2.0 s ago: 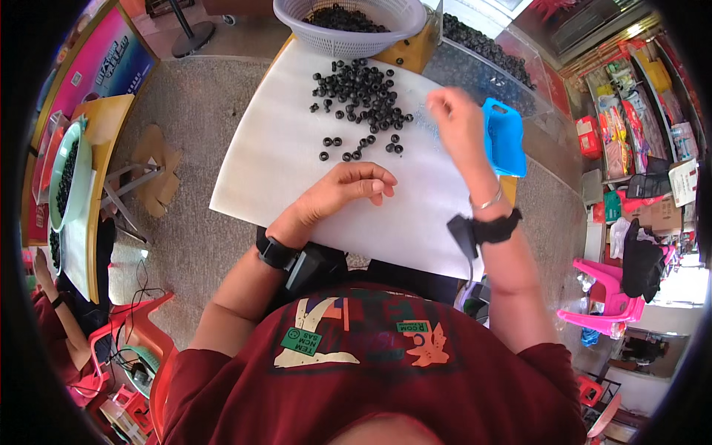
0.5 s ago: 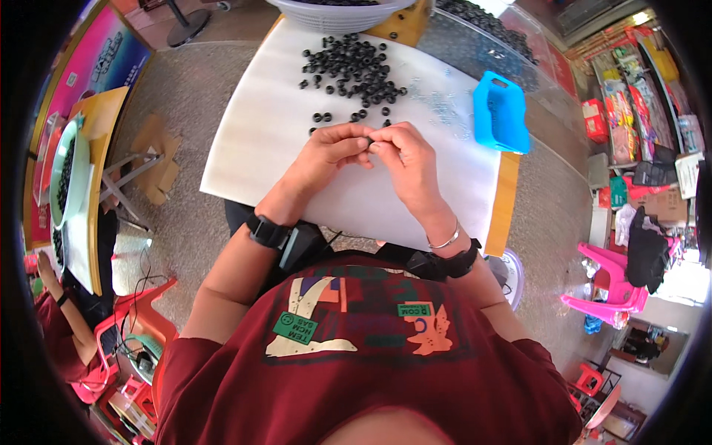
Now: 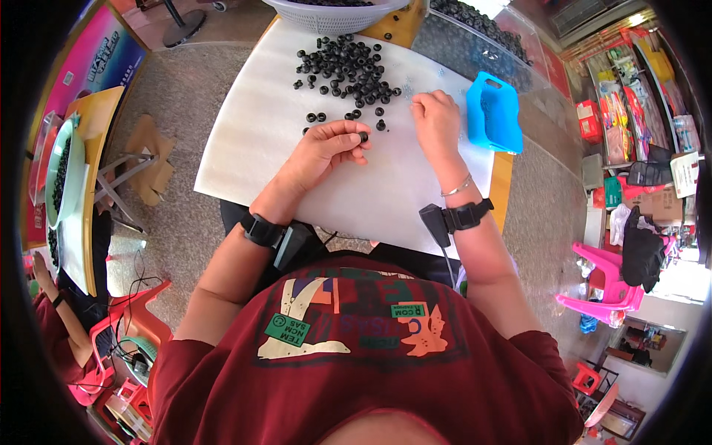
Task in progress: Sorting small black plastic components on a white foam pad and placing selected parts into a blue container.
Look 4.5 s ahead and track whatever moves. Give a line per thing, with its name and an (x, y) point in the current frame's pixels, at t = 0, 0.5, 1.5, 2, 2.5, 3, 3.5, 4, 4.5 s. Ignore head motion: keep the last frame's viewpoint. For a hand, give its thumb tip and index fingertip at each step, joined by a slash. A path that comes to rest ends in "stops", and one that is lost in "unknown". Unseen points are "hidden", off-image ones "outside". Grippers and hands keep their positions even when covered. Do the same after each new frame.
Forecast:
black plastic wheel: (363, 137) (364, 134) (374, 174) (359, 129) (364, 133) (364, 134) (364, 135) (365, 136) (367, 142)
left hand: (355, 135)/(369, 133) (357, 132)/(369, 130) (368, 174)/(381, 172) (351, 128)/(363, 124) (355, 131)/(366, 127) (355, 132)/(367, 128) (356, 133)/(368, 129) (357, 133)/(370, 129) (362, 140)/(374, 136)
right hand: (416, 105)/(417, 101) (397, 128)/(393, 125) (356, 124)/(345, 121) (379, 128)/(372, 117) (378, 137)/(375, 128) (375, 140)/(375, 128) (376, 141)/(372, 130) (379, 139)/(376, 132) (376, 147)/(371, 138)

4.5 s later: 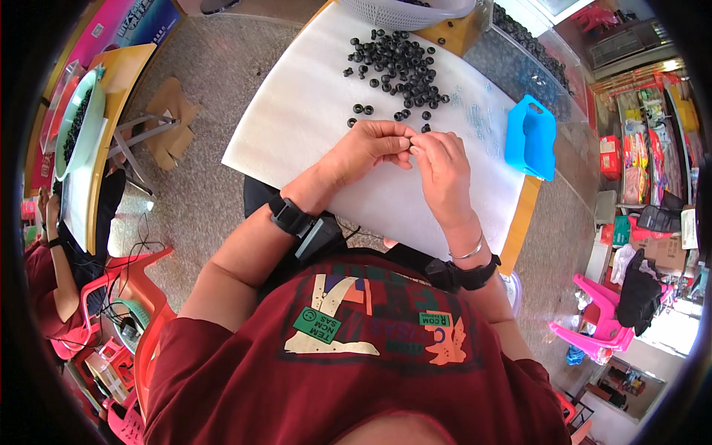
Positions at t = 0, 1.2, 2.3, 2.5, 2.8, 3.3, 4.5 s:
black plastic wheel: (411, 144) (398, 132) hidden hidden hidden hidden hidden
black plastic wheel: (426, 128) hidden (425, 128) (425, 128) (411, 140) (413, 136) (411, 134)
left hand: (406, 140)/(417, 138) (393, 125)/(409, 128) (411, 155)/(421, 154) (400, 133)/(412, 132) (405, 134)/(413, 130) (408, 131)/(414, 121) (404, 132)/(415, 129)
right hand: (420, 150)/(417, 141) (415, 147)/(417, 135) (426, 138)/(432, 127) (425, 137)/(431, 127) (415, 145)/(416, 133) (420, 143)/(422, 136) (424, 161)/(428, 155)

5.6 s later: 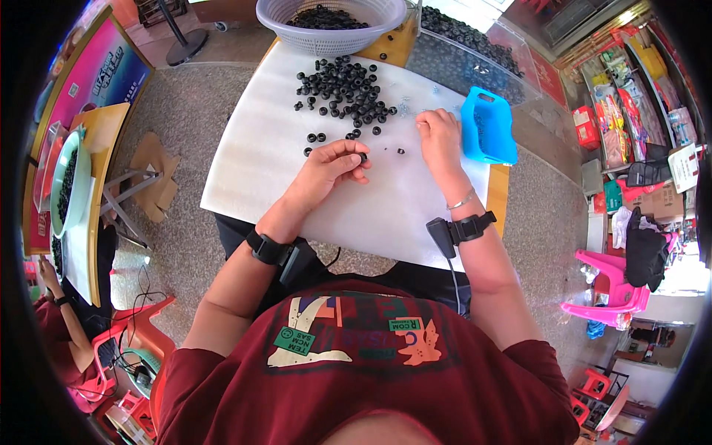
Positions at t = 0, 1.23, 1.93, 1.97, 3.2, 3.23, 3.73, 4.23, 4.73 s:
black plastic wheel: (363, 158) (362, 159) (363, 157) (364, 157) (373, 173) (372, 170) (366, 156) (367, 156) (370, 161)
small black plastic cap: (400, 150) (400, 150) (403, 151) (403, 150) (401, 149) (401, 149) (403, 154) (371, 156) hidden
left hand: (356, 156)/(367, 152) (358, 156)/(368, 153) (359, 155)/(368, 150) (359, 155)/(368, 151) (367, 171)/(377, 169) (366, 168)/(376, 166) (359, 153)/(370, 149) (360, 155)/(371, 152) (366, 161)/(374, 160)
right hand: (421, 125)/(419, 122) (415, 170)/(416, 165) (409, 159)/(411, 156) (410, 160)/(411, 157) (386, 175)/(390, 172) (394, 168)/(397, 165) (407, 155)/(407, 147) (375, 161)/(376, 154) (379, 167)/(377, 159)

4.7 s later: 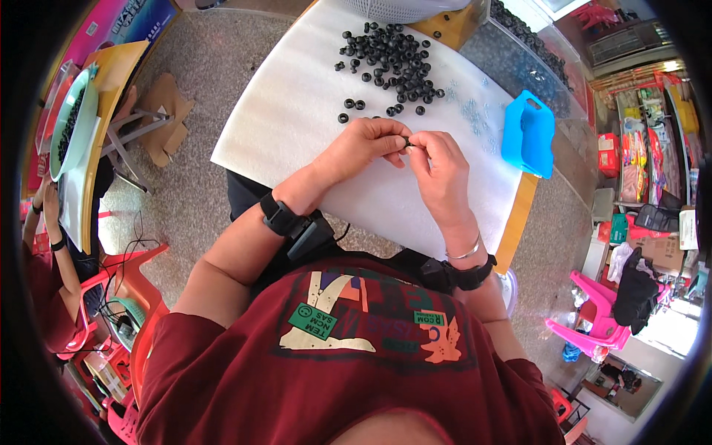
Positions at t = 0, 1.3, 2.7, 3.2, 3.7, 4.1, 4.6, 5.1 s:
black plastic wheel: (407, 142) (401, 134) (404, 127) (438, 106) hidden hidden hidden hidden
black plastic wheel: (419, 110) (419, 110) (419, 110) (419, 110) (419, 110) (419, 110) (420, 114) (399, 131)
left hand: (402, 141)/(410, 142) (396, 128)/(405, 139) (391, 119)/(402, 119) (386, 120)/(401, 124) (391, 122)/(406, 128) (401, 140)/(414, 144) (398, 135)/(409, 135) (392, 126)/(401, 127)
right hand: (416, 150)/(416, 141) (410, 146)/(411, 138) (402, 136)/(408, 117) (441, 110)/(449, 98) (505, 27)/(513, 17) (435, 97)/(435, 94) (421, 124)/(423, 112) (439, 134)/(439, 123)

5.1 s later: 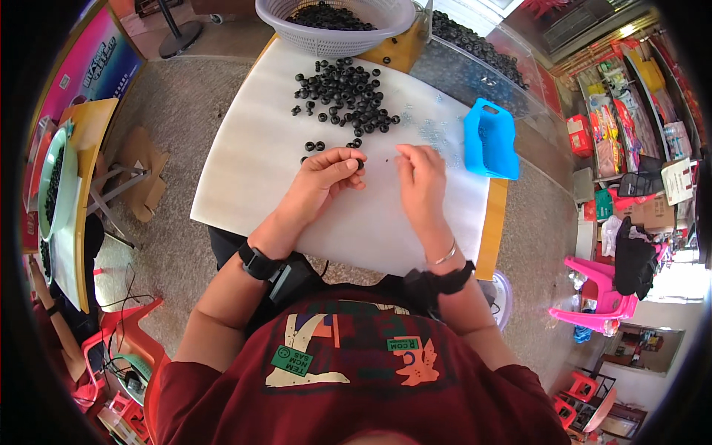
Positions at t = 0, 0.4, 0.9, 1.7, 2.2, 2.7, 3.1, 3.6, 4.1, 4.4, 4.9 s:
small black plastic cap: hidden hidden hidden hidden hidden (362, 150) (363, 152) (364, 155) (378, 156) (368, 156) (366, 161)
left hand: (352, 161)/(362, 160) (356, 163)/(364, 163) (353, 159)/(366, 153) (356, 165)/(368, 160) (349, 160)/(362, 156) (346, 153)/(357, 146) stops
right hand: (400, 159)/(398, 149) (409, 132)/(408, 125) (374, 163)/(372, 157) (372, 149)/(371, 146) (350, 123)/(348, 117) (370, 151)/(365, 145) (368, 160)/(367, 148) (369, 159)/(370, 150) (379, 160)/(377, 152) (372, 158)/(370, 147) (369, 166)/(369, 155)

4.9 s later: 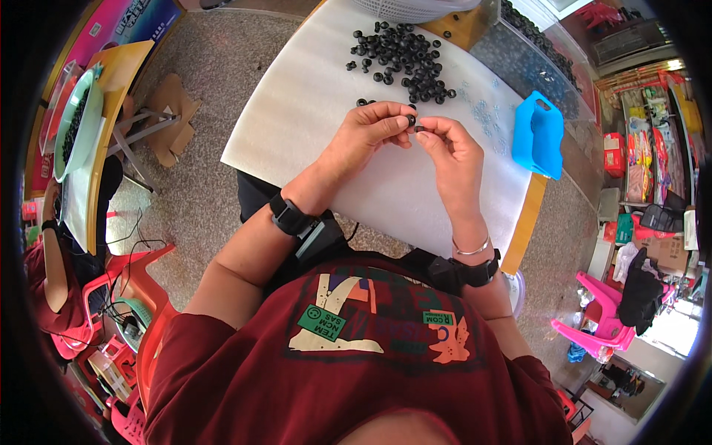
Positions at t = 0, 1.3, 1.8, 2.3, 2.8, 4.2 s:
black plastic wheel: (411, 120) (420, 147) (423, 154) (408, 132) (412, 130) (418, 141)
left hand: (402, 119)/(413, 114) (417, 147)/(425, 148) (417, 148)/(424, 151) (404, 127)/(418, 133) (405, 121)/(423, 126) (409, 128)/(425, 136)
right hand: (422, 134)/(424, 123) (426, 154)/(429, 147) (419, 162)/(423, 149) (426, 153)/(429, 145) (425, 145)/(430, 133) (420, 148)/(420, 131)

